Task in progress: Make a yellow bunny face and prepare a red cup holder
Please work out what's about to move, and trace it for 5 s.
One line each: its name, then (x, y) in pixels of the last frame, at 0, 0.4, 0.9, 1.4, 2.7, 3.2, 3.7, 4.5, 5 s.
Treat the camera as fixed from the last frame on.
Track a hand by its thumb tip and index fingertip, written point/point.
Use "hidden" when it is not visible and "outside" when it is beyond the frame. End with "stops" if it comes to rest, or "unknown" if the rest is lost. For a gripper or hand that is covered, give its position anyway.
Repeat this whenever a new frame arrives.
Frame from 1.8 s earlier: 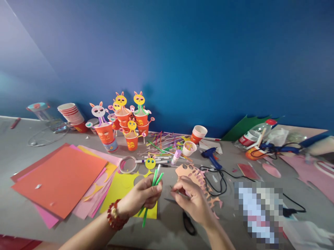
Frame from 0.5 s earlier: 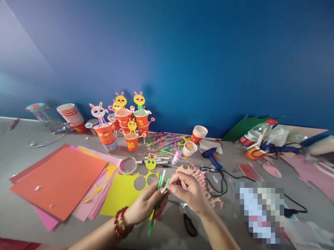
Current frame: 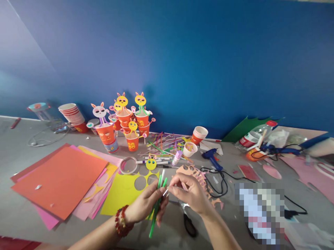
bundle of green straws: (157, 201) (156, 200) (156, 196) (156, 195) (156, 189) (157, 185) stops
right hand: (169, 185)/(171, 191) (168, 184)/(171, 189) (166, 182)/(169, 187) (165, 183)/(168, 187) (164, 181)/(169, 185) (164, 180)/(169, 185) (164, 180)/(169, 184) (161, 179)/(168, 182) (160, 179)/(168, 182)

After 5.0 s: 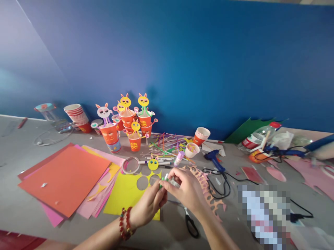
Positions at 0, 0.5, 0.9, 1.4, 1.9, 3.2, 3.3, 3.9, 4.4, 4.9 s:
bundle of green straws: (161, 185) (162, 184) (163, 184) (165, 191) (168, 196) (160, 195) (160, 195) (160, 192) (161, 186) (163, 186)
left hand: (165, 186)/(165, 196) (165, 186)/(164, 197) (167, 186)/(164, 197) (170, 194)/(168, 202) (169, 200)/(170, 203) (164, 187)/(165, 200) (165, 187)/(166, 198) (165, 186)/(165, 194) (165, 184)/(165, 192) (166, 187)/(168, 194)
right hand: (163, 179)/(170, 182) (165, 180)/(171, 181) (172, 180)/(174, 182) (173, 188)/(167, 188) (173, 196)/(173, 195) (177, 192)/(172, 183) (177, 192)/(171, 183) (175, 186)/(172, 180) stops

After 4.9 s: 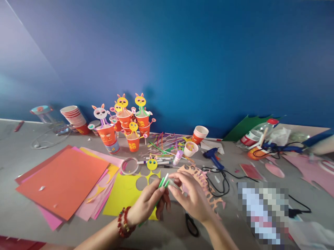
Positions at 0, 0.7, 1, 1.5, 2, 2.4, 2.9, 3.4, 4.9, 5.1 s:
bundle of green straws: (162, 186) (164, 186) (164, 187) (163, 190) (164, 188) (163, 189) (162, 194) (159, 201) (163, 192) (166, 200)
left hand: (164, 186)/(167, 194) (164, 185)/(167, 194) (165, 185)/(166, 195) (163, 185)/(167, 193) (162, 186)/(167, 197) (162, 185)/(168, 195) (163, 185)/(165, 193) (167, 187)/(166, 193) (165, 193)/(163, 197) (170, 202)/(167, 208)
right hand: (172, 185)/(170, 179) (172, 179)/(172, 185) (171, 178)/(170, 183) (171, 178)/(172, 185) (170, 177)/(174, 187) (170, 176)/(175, 187) (170, 176)/(175, 186) (170, 176)/(175, 186) (175, 191)/(170, 180) (177, 188)/(169, 179)

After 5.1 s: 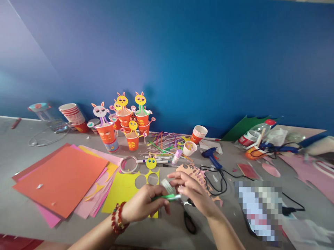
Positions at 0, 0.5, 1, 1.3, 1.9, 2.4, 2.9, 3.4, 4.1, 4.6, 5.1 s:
bundle of green straws: (164, 198) (166, 195) (169, 204) (172, 217) (167, 202) (165, 199) (162, 188) (162, 186) (161, 186) (158, 180) (157, 175)
left hand: (169, 200)/(166, 206) (170, 197)/(166, 204) (169, 207)/(169, 207) (173, 219)/(178, 215) (171, 204)/(170, 213) (169, 198)/(166, 206) (164, 185)/(162, 194) (163, 185)/(161, 193) (164, 186)/(161, 193) (161, 181)/(158, 188) (160, 176)/(156, 184)
right hand: (176, 187)/(168, 178) (169, 185)/(168, 180) (167, 185)/(169, 181) (167, 181)/(170, 179) (168, 179)/(170, 177) (168, 177)/(169, 177) (173, 185)/(169, 185) (169, 185)/(170, 186) (170, 185)/(169, 183) (165, 192)/(166, 174) (177, 181)/(167, 178)

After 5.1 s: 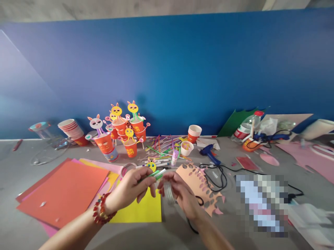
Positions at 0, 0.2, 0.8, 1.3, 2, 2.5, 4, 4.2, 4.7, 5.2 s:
bundle of green straws: (153, 176) (155, 176) (156, 176) (155, 177) (154, 186) (158, 191) (166, 190) (166, 190) (162, 198) (161, 201)
small clear tape roll: (168, 191) (165, 187) (165, 184) (164, 184) (166, 179) (167, 175) (170, 177) stops
left hand: (155, 176)/(153, 185) (157, 176)/(154, 184) (158, 176)/(155, 183) (158, 176)/(155, 184) (160, 181)/(160, 189) (166, 185)/(162, 194) (174, 186)/(170, 195) (174, 186)/(170, 196) (173, 189)/(171, 196) (172, 193)/(173, 199)
right hand: (173, 180)/(164, 178) (165, 192)/(161, 175) (165, 183)/(172, 170) (164, 184)/(165, 177) (170, 186)/(168, 181) (171, 184)/(169, 185) (175, 184)/(173, 179) (176, 184)/(174, 180) (177, 185)/(177, 178) (177, 187)/(175, 183)

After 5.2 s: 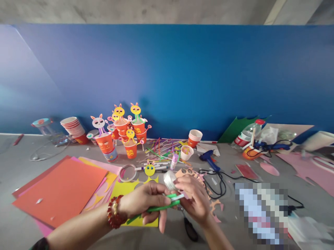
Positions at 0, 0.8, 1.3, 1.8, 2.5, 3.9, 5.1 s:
bundle of green straws: (160, 206) (160, 210) (159, 209) (155, 205) (162, 181) (163, 177) (162, 180)
small clear tape roll: (170, 181) (169, 185) (165, 184) (163, 182) (162, 194) (167, 191) (166, 199)
left hand: (172, 198)/(172, 205) (171, 201)/(171, 209) (173, 202)/(174, 209) (170, 194)/(170, 202) (163, 186)/(166, 186) (159, 179)/(163, 176) (162, 180)/(161, 187)
right hand: (177, 192)/(174, 188) (178, 185)/(174, 186) (169, 187)/(167, 176) (169, 189)/(166, 176) (177, 202)/(166, 197) (170, 196)/(171, 186) (167, 204)/(166, 193)

